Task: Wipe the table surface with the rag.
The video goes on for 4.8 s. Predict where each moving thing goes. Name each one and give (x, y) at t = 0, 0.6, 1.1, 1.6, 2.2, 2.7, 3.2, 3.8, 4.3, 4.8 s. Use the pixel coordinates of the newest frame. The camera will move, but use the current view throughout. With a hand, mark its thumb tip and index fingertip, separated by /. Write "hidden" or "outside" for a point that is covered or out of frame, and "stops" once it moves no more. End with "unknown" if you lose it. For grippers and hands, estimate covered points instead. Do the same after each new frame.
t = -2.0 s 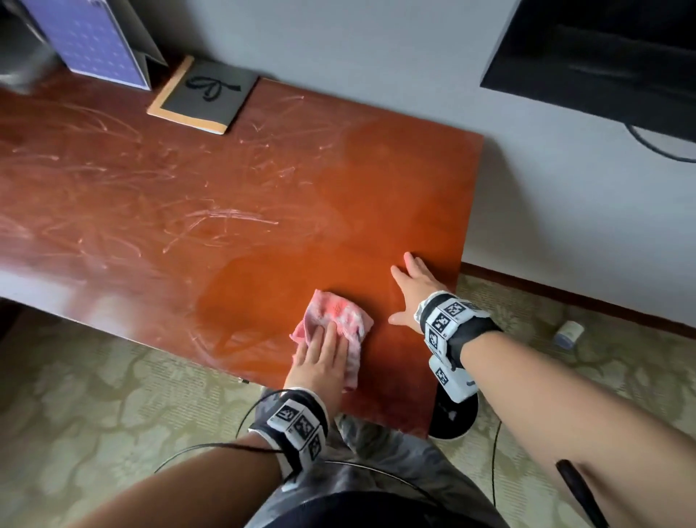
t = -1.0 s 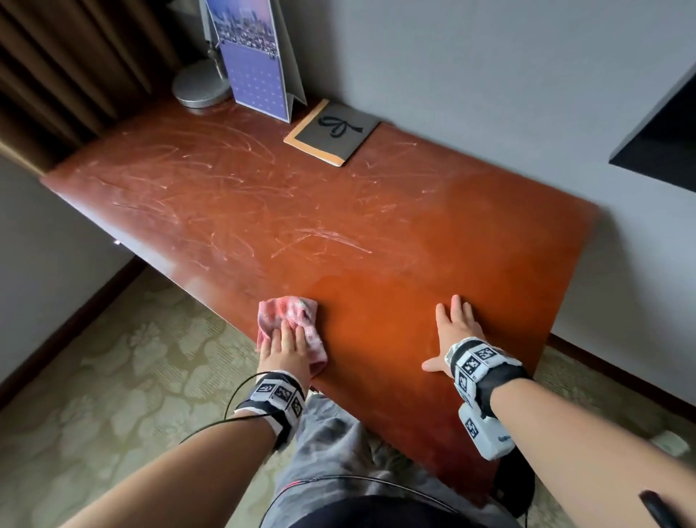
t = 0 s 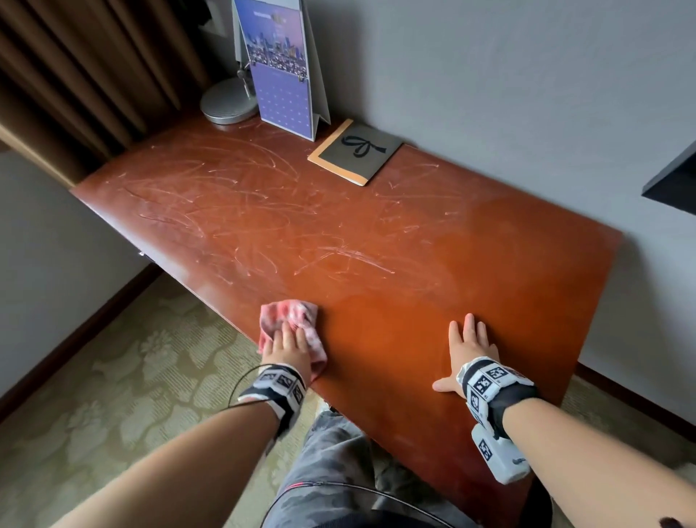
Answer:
pink and white rag: (291, 332) (361, 273) (412, 275) (379, 267) (381, 275) (398, 259) (410, 218) (442, 193) (473, 180) (455, 197)
left hand: (305, 362)/(296, 322) (361, 301)/(369, 272) (403, 296)/(418, 276) (379, 297)/(385, 270) (373, 298)/(390, 275) (401, 282)/(411, 256) (414, 252)/(417, 215) (443, 220)/(447, 187) (474, 208)/(482, 176) (453, 227)/(460, 193)
right hand: (435, 384)/(456, 320) (436, 384)/(456, 321) (435, 383)/(455, 318) (412, 369)/(458, 317) (421, 345)/(470, 303) (426, 348)/(470, 305) (433, 318)/(481, 277) (464, 319)/(479, 280) (434, 323)/(479, 282) (461, 320)/(480, 280)

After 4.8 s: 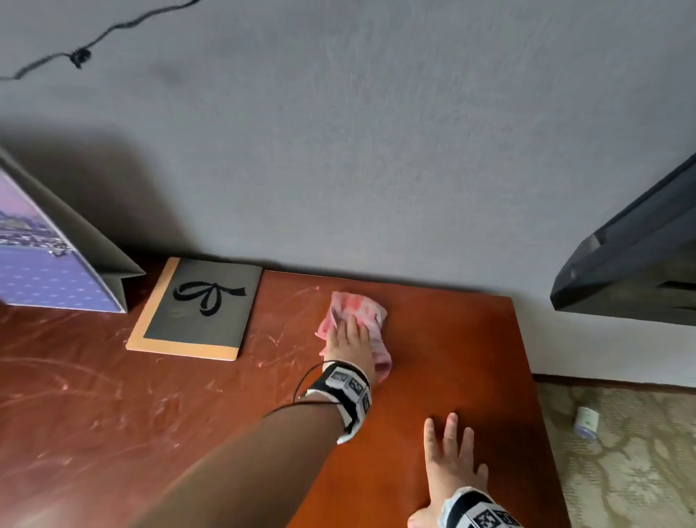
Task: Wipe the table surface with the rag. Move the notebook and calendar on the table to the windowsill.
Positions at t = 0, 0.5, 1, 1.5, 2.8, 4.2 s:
pink and white rag: (356, 326) (318, 358) (310, 329) (286, 294) (249, 407) (257, 491)
left hand: (371, 366)/(359, 318) (335, 400)/(324, 350) (332, 369)/(314, 319) (306, 329)/(291, 284) (283, 445)/(251, 399) (148, 470)/(139, 436)
right hand: (435, 493)/(427, 419) (381, 474)/(394, 387) (358, 474)/(371, 379) (358, 475)/(372, 379) (362, 478)/(375, 395) (204, 498)/(226, 432)

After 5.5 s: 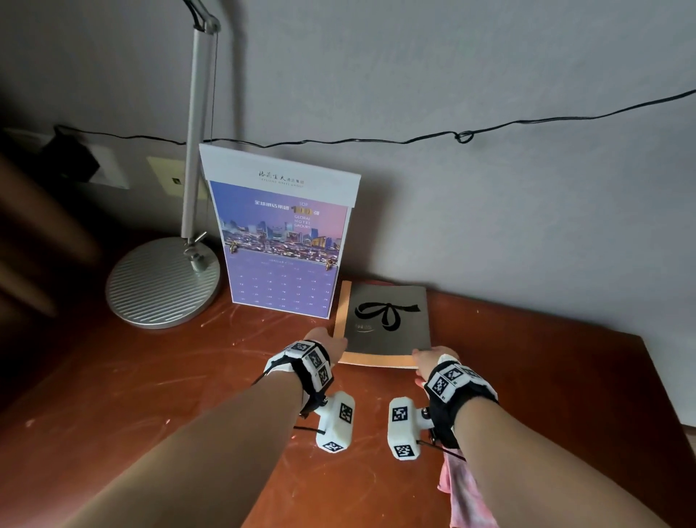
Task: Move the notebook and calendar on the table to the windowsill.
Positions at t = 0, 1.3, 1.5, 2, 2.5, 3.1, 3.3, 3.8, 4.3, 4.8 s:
grey notebook with black bow: (383, 323) outside hidden hidden hidden hidden hidden hidden hidden hidden
purple desk calendar: (282, 237) (282, 237) (282, 237) (282, 237) (282, 237) (282, 237) (282, 237) (282, 237) (294, 241) (288, 251)
right hand: (411, 350)/(416, 360) outside unknown

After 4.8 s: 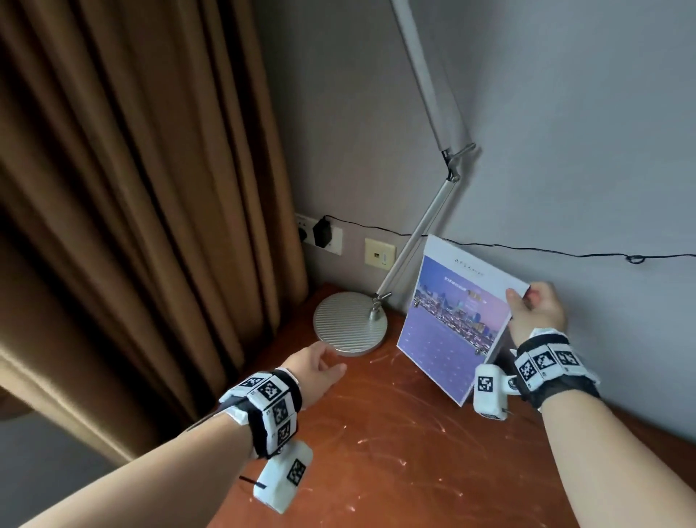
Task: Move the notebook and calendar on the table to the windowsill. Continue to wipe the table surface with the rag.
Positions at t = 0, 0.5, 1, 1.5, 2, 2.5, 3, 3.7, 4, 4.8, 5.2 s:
purple desk calendar: (458, 319) (316, 382) outside hidden outside outside outside hidden hidden hidden hidden
left hand: (345, 364)/(339, 361) (248, 347)/(243, 309) outside unknown
right hand: (511, 292)/(518, 293) (356, 290)/(377, 278) outside unknown

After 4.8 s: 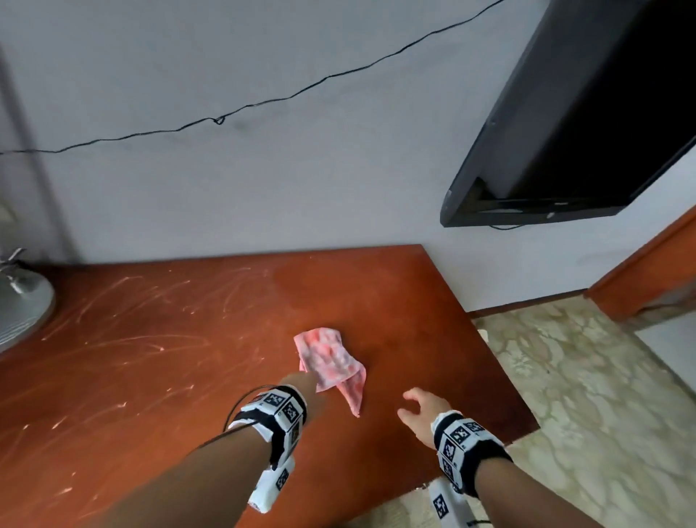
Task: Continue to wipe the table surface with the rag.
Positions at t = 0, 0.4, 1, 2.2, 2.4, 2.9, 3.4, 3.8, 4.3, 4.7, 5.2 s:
pink and white rag: (331, 363) (328, 363) (298, 327) (368, 375) (304, 398) (324, 441) (335, 417) (268, 485) (211, 490) (266, 396) (249, 452)
left hand: (322, 391)/(315, 375) (350, 386)/(345, 353) (330, 341)/(312, 321) (398, 390)/(371, 364) (346, 424)/(313, 396) (377, 452)/(342, 448) (370, 418)/(337, 399) (334, 506)/(289, 474) (255, 497)/(226, 483) (301, 407)/(278, 379) (290, 499)/(270, 437)
right hand: (399, 407)/(403, 394) (412, 375)/(408, 349) (426, 373)/(418, 338) (425, 372)/(417, 338) (424, 372)/(417, 338) (387, 378)/(377, 349) (384, 386)/(371, 356) (364, 400)/(351, 364) (349, 408)/(341, 361) (344, 412)/(343, 360) (344, 412)/(342, 361)

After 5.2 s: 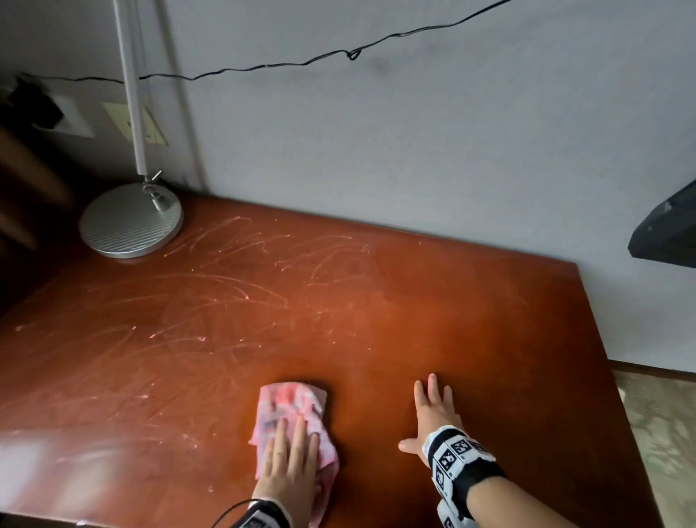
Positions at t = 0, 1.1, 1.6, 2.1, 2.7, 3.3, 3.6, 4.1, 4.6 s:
pink and white rag: (294, 432) (200, 462) (193, 447) (235, 431) (305, 403) (335, 358) (313, 392) (327, 360) (341, 327)
left hand: (316, 505)/(316, 429) (231, 486)/(218, 449) (238, 520)/(218, 488) (265, 485)/(257, 451) (318, 445)/(321, 404) (350, 393)/(349, 348) (330, 477)/(321, 403) (349, 390)/(339, 357) (359, 357)/(354, 320)
right hand: (402, 442)/(419, 380) (374, 409)/(390, 352) (374, 410)/(391, 352) (375, 410)/(391, 352) (410, 408)/(425, 348) (409, 410)/(424, 351) (409, 409)/(423, 350) (420, 399)/(438, 336) (423, 398)/(439, 334)

